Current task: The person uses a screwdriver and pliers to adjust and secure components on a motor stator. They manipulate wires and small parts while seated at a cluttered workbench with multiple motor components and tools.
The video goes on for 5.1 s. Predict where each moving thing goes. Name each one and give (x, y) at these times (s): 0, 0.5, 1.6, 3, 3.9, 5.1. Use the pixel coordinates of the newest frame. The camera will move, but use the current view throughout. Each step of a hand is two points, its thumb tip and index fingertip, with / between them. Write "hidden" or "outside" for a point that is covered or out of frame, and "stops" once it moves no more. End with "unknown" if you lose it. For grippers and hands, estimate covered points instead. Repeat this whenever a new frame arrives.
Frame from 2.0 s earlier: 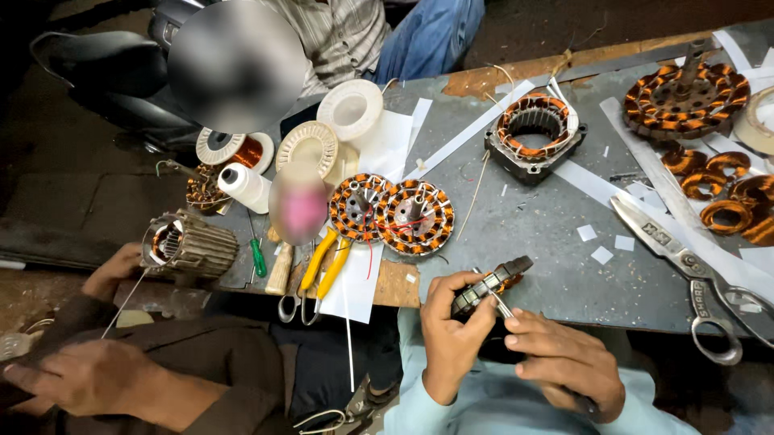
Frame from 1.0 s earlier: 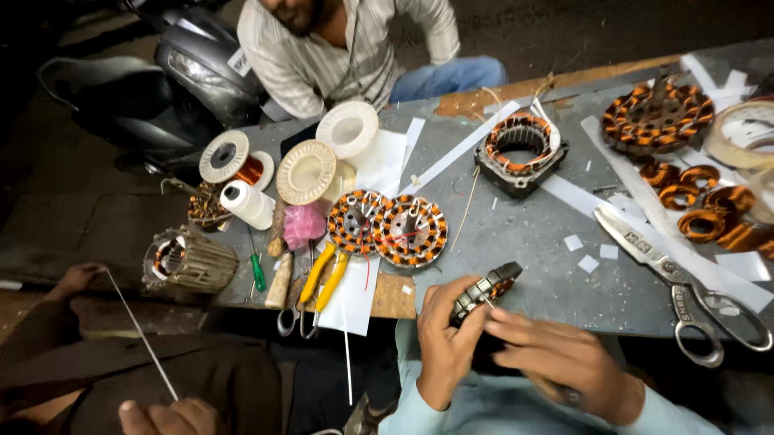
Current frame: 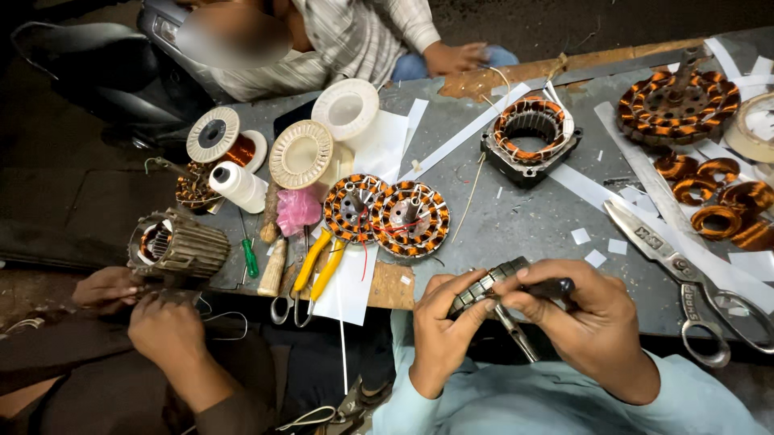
dark round stator with shaft and inner copper coils: (487, 285) (487, 289) (496, 285) (489, 295) (504, 319) (484, 288)
black-handled screwdriver: (542, 288) (580, 288) (607, 238) (607, 238) (607, 238) (541, 365)
small white insulation paper square: (595, 259) (595, 259) (577, 313) (505, 287) hidden hidden
left hand: (492, 305)/(479, 273) (490, 305)/(479, 277) (499, 301)/(487, 273) (494, 309)/(485, 270) (508, 346)/(500, 325) (477, 306)/(468, 283)
right hand: (514, 301)/(524, 275) (557, 290)/(570, 274) (585, 335)/(578, 319) (528, 296)/(524, 264) (529, 344)/(518, 317) (519, 359)/(536, 370)

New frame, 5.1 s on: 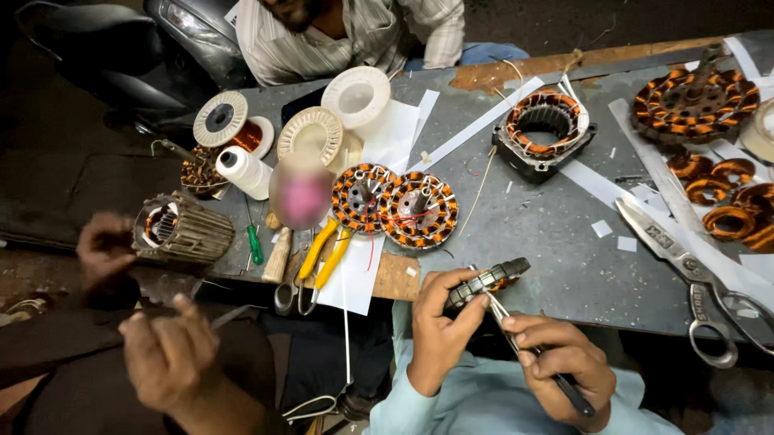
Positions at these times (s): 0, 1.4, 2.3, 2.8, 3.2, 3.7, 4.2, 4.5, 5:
black-handled screwdriver: (544, 360) (620, 286) (549, 290) (563, 251) (521, 346) (581, 236) (579, 226) stops
small white insulation paper square: (626, 244) (626, 244) (626, 244) (626, 244) (626, 244) (617, 270) (608, 293) (571, 287) (504, 274)
left hand: (481, 299)/(473, 275) (478, 299)/(467, 270) (486, 294)/(477, 268) (485, 293)/(475, 266) (479, 290)/(472, 265) (484, 292)/(474, 265) (488, 293)/(478, 266) (493, 290)/(481, 261) (496, 290)/(485, 257)
right hand: (522, 353)/(539, 365) (599, 288)/(607, 265) (528, 291)/(533, 270) (561, 259)/(559, 233) (532, 340)/(515, 336) (601, 246)/(608, 217) (609, 324)/(604, 293) (584, 304)/(572, 292) (531, 286)/(521, 271)

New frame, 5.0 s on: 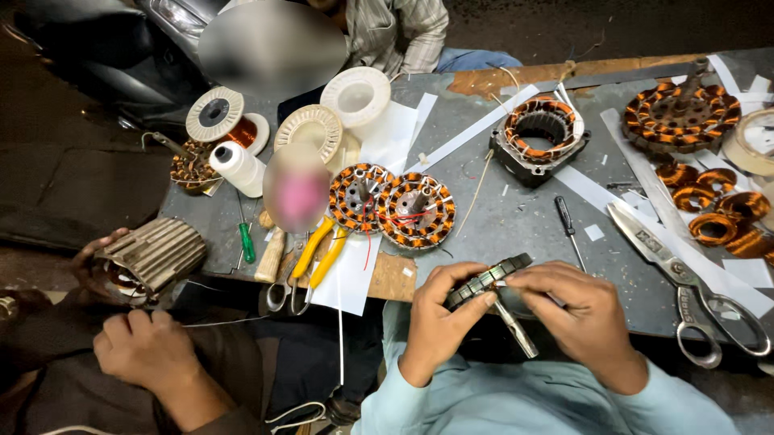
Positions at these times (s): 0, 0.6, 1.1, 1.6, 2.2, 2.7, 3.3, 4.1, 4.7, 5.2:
dark round stator with shaft and inner copper coils: (487, 280) (492, 290) (489, 290) (490, 296) (501, 319) (491, 304) (479, 284) (500, 271) (510, 274) (469, 274)
black-handled screwdriver: (571, 233) (571, 233) (571, 233) (571, 233) (571, 233) (557, 229) (548, 344) hidden hidden (510, 332)
small white insulation paper square: (501, 283) (498, 294) (493, 297) hidden hidden hidden hidden hidden hidden hidden
left hand: (492, 298)/(481, 266) (491, 303)/(496, 268) (490, 309)/(483, 274) (489, 311)/(483, 280) (493, 347)/(489, 309) (487, 321)/(479, 291) (481, 296)/(472, 274) (483, 301)/(473, 283) (490, 301)/(478, 278) (469, 290)/(457, 261)
right hand: (525, 295)/(516, 279) (509, 311)/(502, 298) (510, 302)/(497, 269) (505, 302)/(498, 277) (520, 335)/(507, 307) (553, 256)/(558, 238) (533, 348)/(547, 349) (524, 319)/(515, 307) (489, 269)/(485, 251) (506, 347)/(503, 339)

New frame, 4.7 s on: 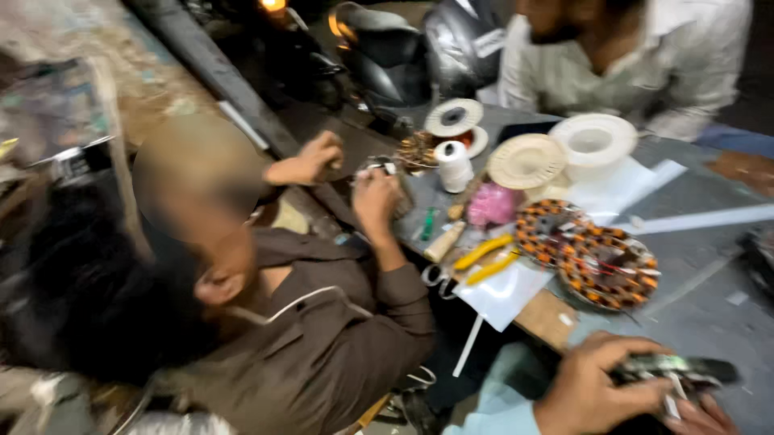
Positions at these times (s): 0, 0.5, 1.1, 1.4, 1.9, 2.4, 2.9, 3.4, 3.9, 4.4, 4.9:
dark round stator with shaft and inner copper coils: (672, 372) (618, 347) (654, 353) (660, 363) (669, 361) (669, 361) (669, 361) (669, 361) (658, 369) (666, 371) (673, 372)
black-handled screwdriver: hidden (673, 434) outside outside stops
small white insulation paper square: outside outside outside outside outside outside outside (714, 428) (713, 413) hidden hidden
left hand: (656, 386)/(647, 355) (634, 361)/(633, 326) (700, 349)/(690, 314) (694, 341)/(678, 305) outside outside outside (661, 395)/(643, 343) (660, 421)/(622, 328) (672, 425)/(631, 341) (670, 426)/(629, 344)
right hand: (641, 354)/(644, 333) outside/(661, 433) outside outside outside outside outside outside (732, 432)/(732, 421) (726, 423)/(741, 414) (727, 430)/(737, 415)

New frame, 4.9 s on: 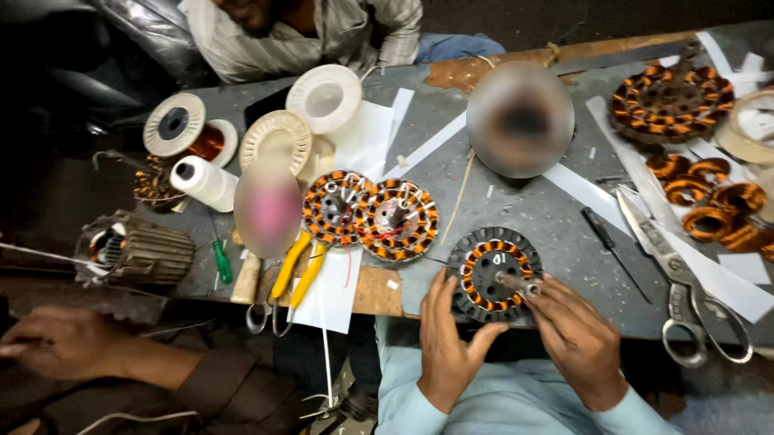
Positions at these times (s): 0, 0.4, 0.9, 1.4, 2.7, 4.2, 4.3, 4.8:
dark round stator with shaft and inner copper coils: (495, 273) (500, 272) (502, 271) (490, 263) (501, 257) stops
large metal scissors: (674, 263) (674, 263) (674, 263) (674, 263) (625, 375) (632, 342) (629, 339) (626, 340)
small white insulation paper square: hidden hidden hidden hidden hidden (660, 276) (660, 270) (645, 273)
left hand: (503, 326)/(449, 279) (507, 322)/(452, 277) (512, 322)/(458, 277) (502, 311)/(451, 273) outside (657, 270)/(655, 257) (653, 273)/(653, 256) (646, 275)/(648, 260)
right hand: (535, 306)/(535, 292) (531, 299)/(533, 283) (539, 299)/(542, 285) (545, 309)/(529, 282) (614, 389)/(621, 385) (628, 381)/(625, 387) (618, 399)/(622, 390) (617, 387)/(624, 389)

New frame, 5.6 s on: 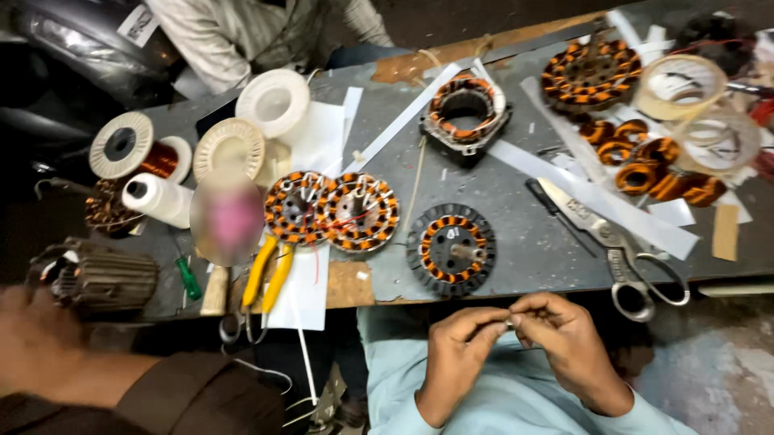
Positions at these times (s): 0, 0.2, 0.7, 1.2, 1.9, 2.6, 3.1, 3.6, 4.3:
small white insulation paper square: (509, 323) (484, 321) (461, 321) hidden hidden hidden (466, 318) (460, 331) hidden
left hand: (499, 327)/(502, 314) (475, 323)/(475, 311) (454, 311)/(455, 316) (428, 282)/(399, 255) (428, 288)/(399, 259) (432, 297)/(413, 273) (462, 326)/(459, 319) (458, 334)/(453, 324) (422, 282)/(406, 257)
right hand: (516, 318)/(509, 309) (500, 325)/(490, 318) (462, 327)/(468, 315) (476, 283)/(479, 276) (475, 293)/(481, 283) (484, 297)/(486, 289) (480, 324)/(476, 314) (468, 333)/(466, 328) (471, 286)/(477, 280)

